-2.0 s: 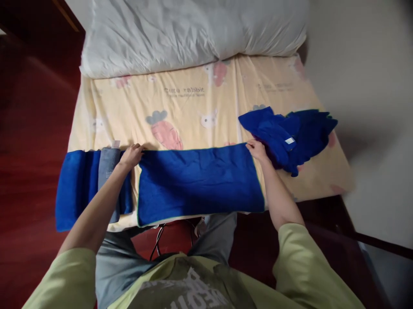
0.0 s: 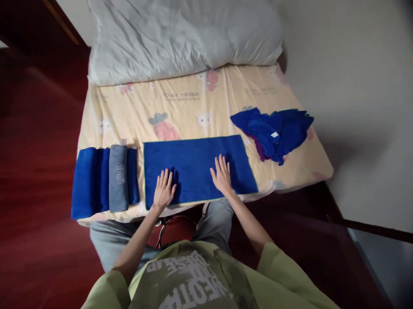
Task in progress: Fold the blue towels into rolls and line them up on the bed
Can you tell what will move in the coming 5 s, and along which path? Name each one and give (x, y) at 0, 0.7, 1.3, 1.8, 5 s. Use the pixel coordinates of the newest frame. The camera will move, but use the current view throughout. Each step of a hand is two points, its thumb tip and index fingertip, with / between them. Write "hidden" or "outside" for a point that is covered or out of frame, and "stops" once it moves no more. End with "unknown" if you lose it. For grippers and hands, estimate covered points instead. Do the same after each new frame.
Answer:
left hand: (174, 183)/(171, 170) (160, 204)/(156, 191) (167, 192)/(165, 179) (169, 190)/(166, 178) (198, 140)/(194, 141)
right hand: (213, 168)/(216, 156) (241, 180)/(247, 172) (218, 155)/(221, 146) (232, 140)/(235, 133) (205, 205)/(204, 201)

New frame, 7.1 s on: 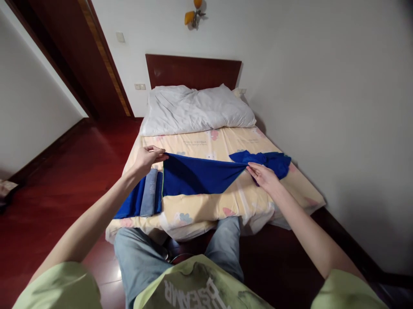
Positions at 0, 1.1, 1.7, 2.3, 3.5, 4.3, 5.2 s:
blue towel with green trim: (197, 175) (199, 168) (198, 187) (199, 194) (198, 201) (199, 200) (199, 190)
left hand: (166, 149)/(161, 151) (169, 179)/(169, 180) (173, 207)/(172, 209) (168, 213)/(168, 216) (175, 179)/(176, 181) (175, 176)/(175, 178) (174, 169)/(174, 170)
right hand: (247, 164)/(252, 163) (230, 176)/(232, 176) (224, 202)/(225, 204) (232, 208)/(232, 211) (219, 178)/(214, 178) (220, 176)/(217, 178) (217, 169)/(215, 170)

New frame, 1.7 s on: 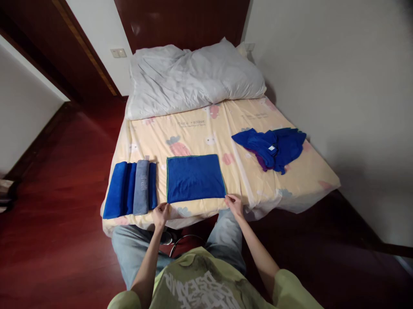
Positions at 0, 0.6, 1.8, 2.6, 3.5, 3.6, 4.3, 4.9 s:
blue towel with green trim: (195, 178) (196, 186) (197, 191) (197, 191) (196, 180) stops
left hand: (168, 204)/(167, 204) (163, 211)/(163, 214) (170, 170)/(171, 172) (168, 167)/(169, 169) (167, 159)/(167, 160) (167, 158)/(167, 159) (187, 170)/(184, 162) (193, 179)/(190, 170)
right hand: (225, 195)/(226, 196) (233, 201)/(234, 203) (218, 165)/(213, 165) (219, 163)/(217, 165) (216, 155)/(214, 156) (215, 154)/(214, 156) (200, 165)/(200, 158) (195, 176)/(197, 167)

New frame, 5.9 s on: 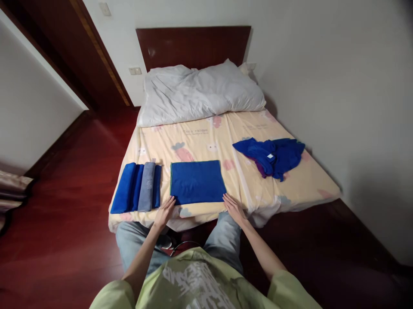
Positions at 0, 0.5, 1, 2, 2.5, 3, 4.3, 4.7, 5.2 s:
blue towel with green trim: (197, 182) (197, 184) (197, 192) (197, 187) stops
left hand: (171, 208)/(176, 200) (166, 211)/(175, 203) (166, 215)/(173, 211) (166, 200)/(167, 200) (167, 198)/(168, 197) (168, 198)/(169, 198) (169, 197)/(169, 196) (169, 200)/(172, 197) (172, 205)/(175, 197)
right hand: (226, 203)/(221, 196) (229, 204)/(221, 200) (231, 214)/(221, 209) (228, 195)/(226, 196) (227, 194)/(226, 195) (227, 194)/(225, 195) (226, 195)/(226, 194) (227, 199)/(220, 196) (224, 202)/(220, 194)

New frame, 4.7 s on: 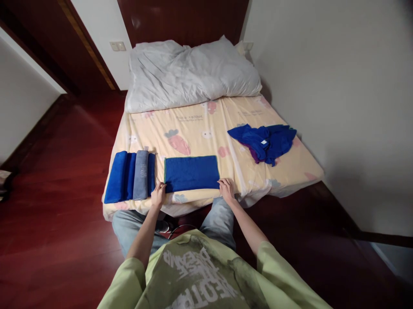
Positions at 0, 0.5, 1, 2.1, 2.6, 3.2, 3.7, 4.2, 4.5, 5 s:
blue towel with green trim: (192, 173) (191, 174) (191, 177) (192, 179) (192, 178) (192, 179) (192, 178) (193, 185) stops
left hand: (164, 188)/(167, 185) (167, 193)/(170, 185) (162, 196)/(169, 191) (163, 188)/(164, 188) (163, 188)/(163, 187) (164, 188)/(163, 186) (170, 194)/(173, 186) (164, 200)/(171, 192) (163, 197)/(168, 191) (164, 188)/(164, 186)

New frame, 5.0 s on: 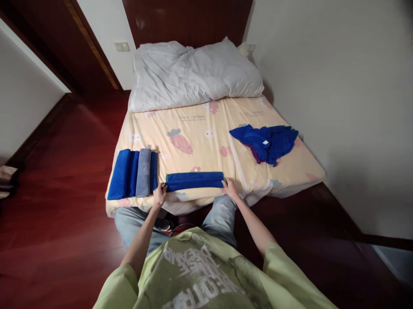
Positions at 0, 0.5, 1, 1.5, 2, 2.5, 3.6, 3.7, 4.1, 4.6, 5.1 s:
blue towel with green trim: (195, 181) (195, 183) (195, 183) (195, 182) (195, 182) (194, 182) (193, 175) (193, 175) (194, 175) (194, 175) (177, 173)
left hand: (166, 186)/(167, 184) (167, 187)/(167, 185) (167, 186)/(167, 184) (174, 192)/(176, 184) (168, 193)/(174, 185) (165, 194)/(173, 186) (167, 176)/(167, 173) (167, 176)/(167, 174) (172, 181)/(175, 178) (170, 182)/(173, 181) (158, 200)/(164, 196)
right hand: (222, 181)/(221, 181) (220, 183)/(223, 186) (222, 183)/(223, 185) (217, 189)/(213, 181) (221, 188)/(214, 182) (222, 187)/(214, 181) (218, 170)/(220, 169) (218, 170)/(220, 168) (216, 179)/(212, 174) (218, 178)/(213, 176) (200, 152)/(195, 153)

